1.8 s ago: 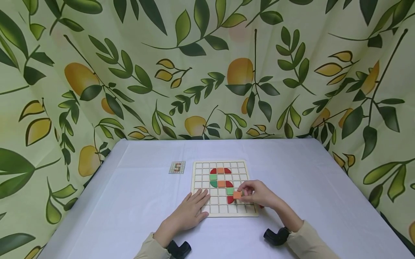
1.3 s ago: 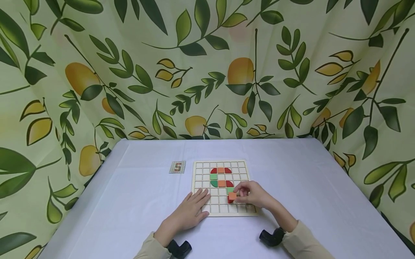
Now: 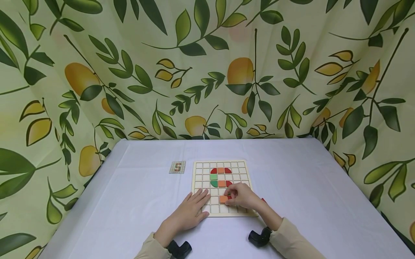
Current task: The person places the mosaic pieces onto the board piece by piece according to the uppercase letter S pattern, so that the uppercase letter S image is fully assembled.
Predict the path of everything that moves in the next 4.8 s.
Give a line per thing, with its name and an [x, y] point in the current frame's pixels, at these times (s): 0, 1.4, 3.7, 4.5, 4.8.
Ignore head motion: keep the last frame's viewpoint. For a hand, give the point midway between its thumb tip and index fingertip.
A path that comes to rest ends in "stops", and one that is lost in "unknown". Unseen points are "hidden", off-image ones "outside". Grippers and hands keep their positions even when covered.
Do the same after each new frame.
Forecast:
right hand: [227, 202] [236, 201] [266, 207] stops

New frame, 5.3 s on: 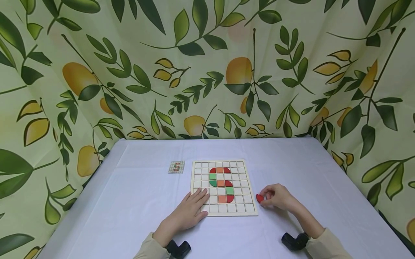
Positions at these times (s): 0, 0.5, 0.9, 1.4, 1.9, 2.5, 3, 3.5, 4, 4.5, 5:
red quarter-circle mosaic piece: [259, 199] [255, 197] [251, 196] [246, 196] [240, 195] [234, 195] [229, 197] [225, 197] [220, 198] [217, 199] [214, 200]
right hand: [264, 204] [260, 203] [255, 201] [249, 200] [244, 200] [238, 200] [233, 201] [228, 201] [223, 201] [220, 202] [217, 202]

